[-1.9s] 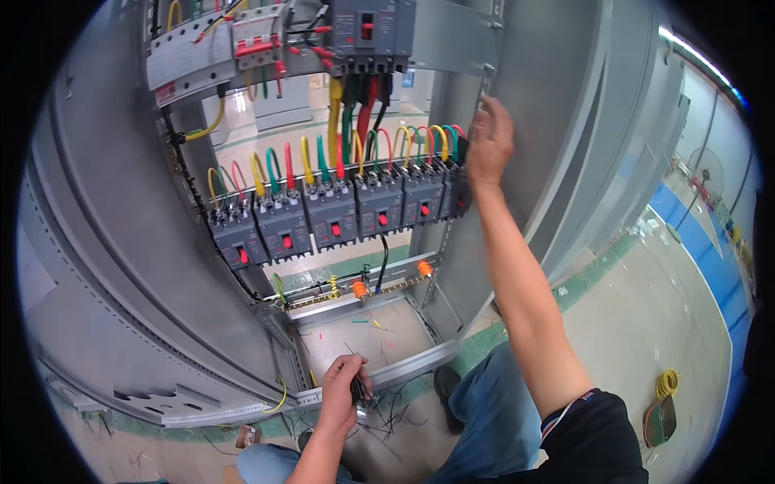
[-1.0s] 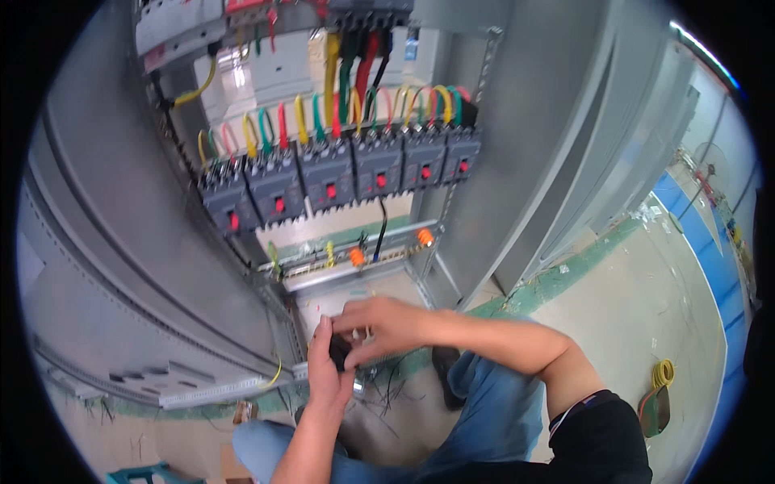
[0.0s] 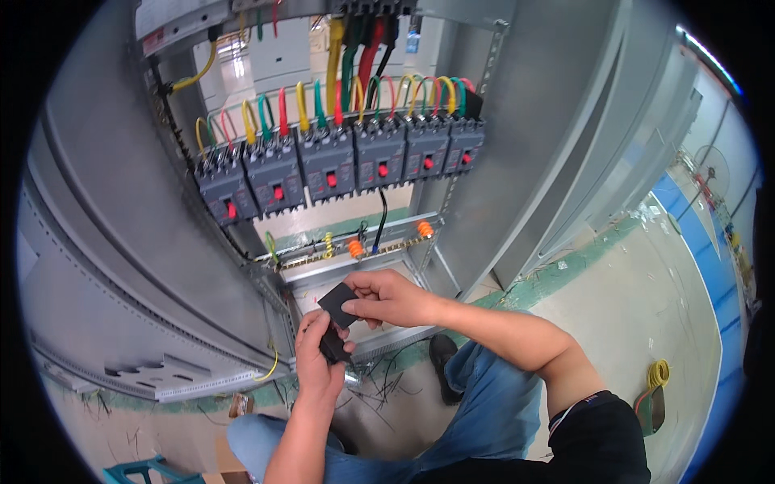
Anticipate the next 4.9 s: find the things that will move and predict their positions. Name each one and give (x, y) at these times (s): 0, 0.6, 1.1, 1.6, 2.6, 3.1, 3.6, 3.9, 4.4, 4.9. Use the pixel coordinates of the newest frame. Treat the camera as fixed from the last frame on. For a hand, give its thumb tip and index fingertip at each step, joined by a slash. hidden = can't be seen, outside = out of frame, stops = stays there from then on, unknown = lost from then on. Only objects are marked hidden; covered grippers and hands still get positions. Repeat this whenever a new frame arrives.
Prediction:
black insulating plate: (340, 304) (474, 116) (466, 106) stops
black insulating plate: hidden hidden hidden hidden hidden (344, 307) (347, 307) (353, 283) (453, 121) (440, 110)
left hand: (319, 315)/(323, 315) (320, 311)/(337, 318) (325, 311)/(341, 316) (330, 312)/(347, 317) (320, 310)/(341, 304) (323, 313)/(336, 307) (332, 317)/(331, 320) (323, 314)/(329, 317) (300, 306)/(319, 312) (302, 307)/(321, 313)
right hand: (348, 298)/(345, 290) (487, 114)/(488, 105) (466, 102)/(469, 89) (451, 66)/(476, 44) (356, 359)/(339, 327) (348, 302)/(350, 309) (349, 302)/(349, 303) (372, 283)/(377, 270) (454, 132)/(463, 133) (440, 123)/(451, 119)

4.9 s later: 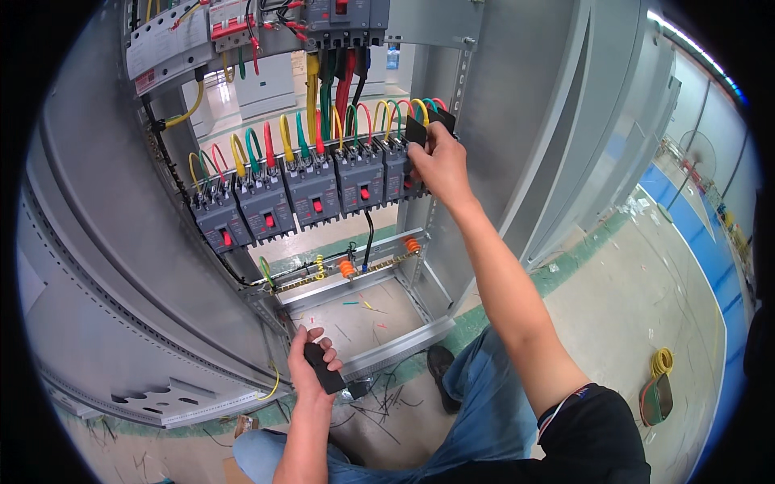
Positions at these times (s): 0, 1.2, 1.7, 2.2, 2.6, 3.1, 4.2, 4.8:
stack of black insulating plates: (323, 368) (279, 366) (254, 379) (255, 376) (266, 371) (293, 368) (329, 355) (335, 350)
black insulating plate: hidden hidden (359, 391) (364, 398) (329, 355) (385, 246) (413, 152) (413, 144)
left hand: (299, 328)/(317, 333) (247, 325)/(271, 324) (217, 345)/(243, 332) (224, 344)/(249, 333) (240, 329)/(259, 327) (280, 321)/(294, 325) (314, 314)/(329, 316) (321, 312)/(335, 314)
right hand: (417, 145)/(427, 141) (346, 253)/(347, 247) (373, 400)/(365, 386) (367, 403)/(366, 395) (333, 357)/(331, 357) (398, 244)/(383, 237) (420, 153)/(432, 161) (419, 144)/(429, 150)

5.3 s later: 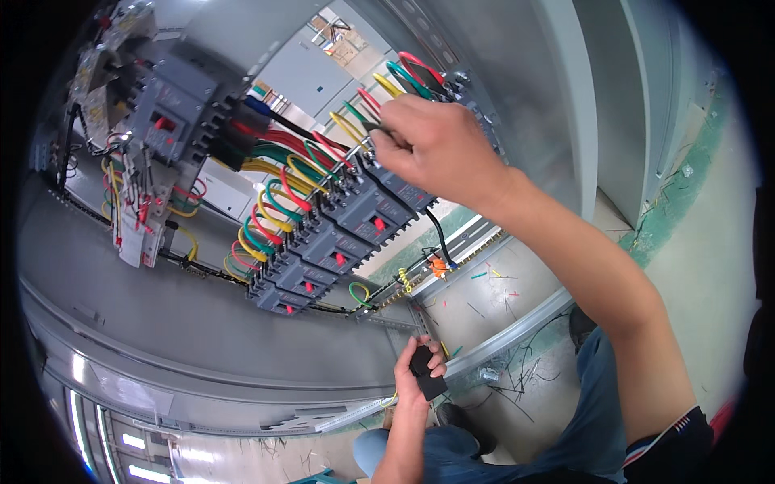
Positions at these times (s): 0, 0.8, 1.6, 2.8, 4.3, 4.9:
stack of black insulating plates: (426, 371) (454, 354) (443, 378) (399, 381) (412, 366) (410, 368)
black insulating plate: (374, 128) (364, 142) (352, 145) stops
left hand: (409, 340)/(425, 338) (446, 324)/(459, 324) (435, 345)/(449, 343) (369, 348)/(390, 345) (386, 341)/(414, 339) (387, 346)/(413, 340)
right hand: (385, 135)/(401, 134) (379, 162)/(394, 161) (314, 180)/(333, 93) (402, 392)/(385, 360) (373, 173)/(399, 171) (364, 177)/(386, 174)

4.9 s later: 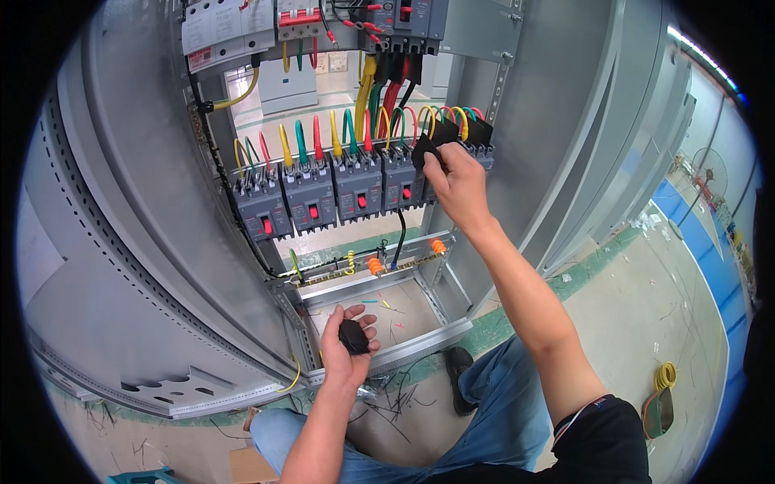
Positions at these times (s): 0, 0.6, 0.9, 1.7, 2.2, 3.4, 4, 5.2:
black insulating plate: (425, 152) (408, 136) stops
black insulating plate: hidden hidden hidden hidden hidden (417, 168) (415, 157) (400, 136)
right hand: (430, 156)/(443, 163) (442, 109)/(466, 85) (433, 104)/(461, 77) (399, 107)/(432, 75) (372, 353)/(347, 311) (419, 175)/(422, 152) (418, 153)/(419, 134) (417, 95)/(461, 62)

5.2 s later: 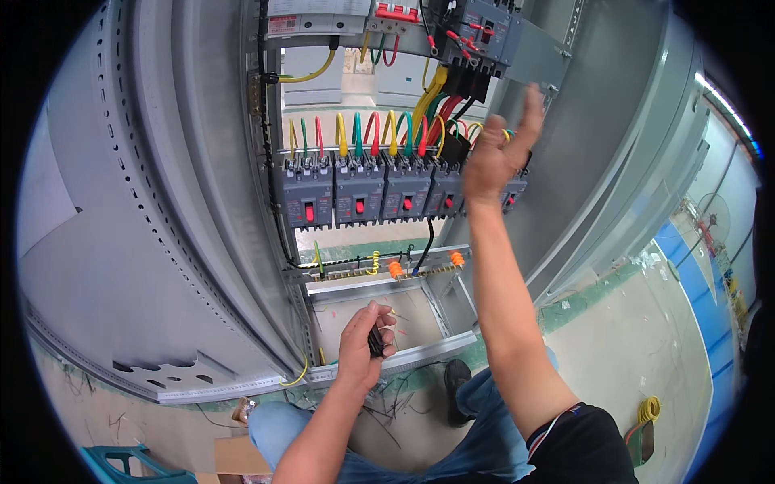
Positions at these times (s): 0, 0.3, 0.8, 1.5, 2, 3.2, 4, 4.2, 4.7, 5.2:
black insulating plate: hidden hidden hidden (398, 312) (412, 317) (442, 153) (433, 153) (420, 148) stops
left hand: (369, 305)/(386, 310) (359, 295)/(384, 300) (366, 300)/(395, 308) (374, 306)/(395, 312) (397, 326)/(392, 323) (378, 305)/(384, 307) (381, 306)/(388, 309) (382, 307)/(388, 310) (386, 310)/(392, 312) (387, 312)/(393, 315)
right hand: (490, 113)/(529, 90) (452, 169)/(473, 139) (394, 343)/(387, 311) (404, 311)/(410, 307) (417, 310)/(424, 302) (437, 167)/(450, 180) (428, 170)/(440, 175) (430, 163)/(447, 156) (428, 117)/(459, 85) (421, 120)/(454, 87)

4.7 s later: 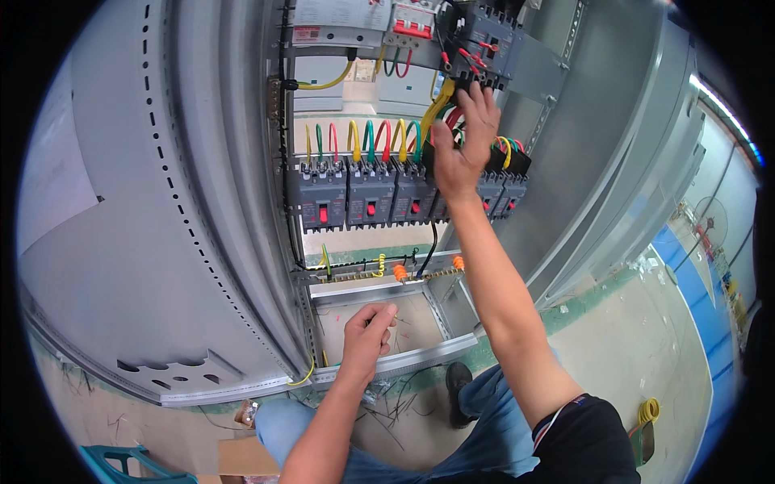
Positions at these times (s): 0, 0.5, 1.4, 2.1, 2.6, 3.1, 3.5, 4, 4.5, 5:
black insulating plate: hidden hidden hidden (399, 298) (420, 258) (425, 174) (414, 156) stops
left hand: (392, 309)/(396, 312) (392, 311)/(397, 315) (358, 293)/(385, 302) (377, 307)/(380, 303) (365, 307)/(369, 304) (368, 307)/(373, 305) (375, 307)/(380, 305) (377, 308)/(383, 306) (376, 308)/(381, 306) (366, 301)/(375, 297)
right hand: (434, 127)/(462, 97) (427, 130)/(457, 99) (385, 347)/(373, 306) (412, 288)/(409, 294) (433, 248)/(427, 239) (429, 169)/(430, 148) (410, 153)/(413, 133) (397, 121)/(419, 93) (395, 130)/(415, 100) (395, 304)/(391, 300)

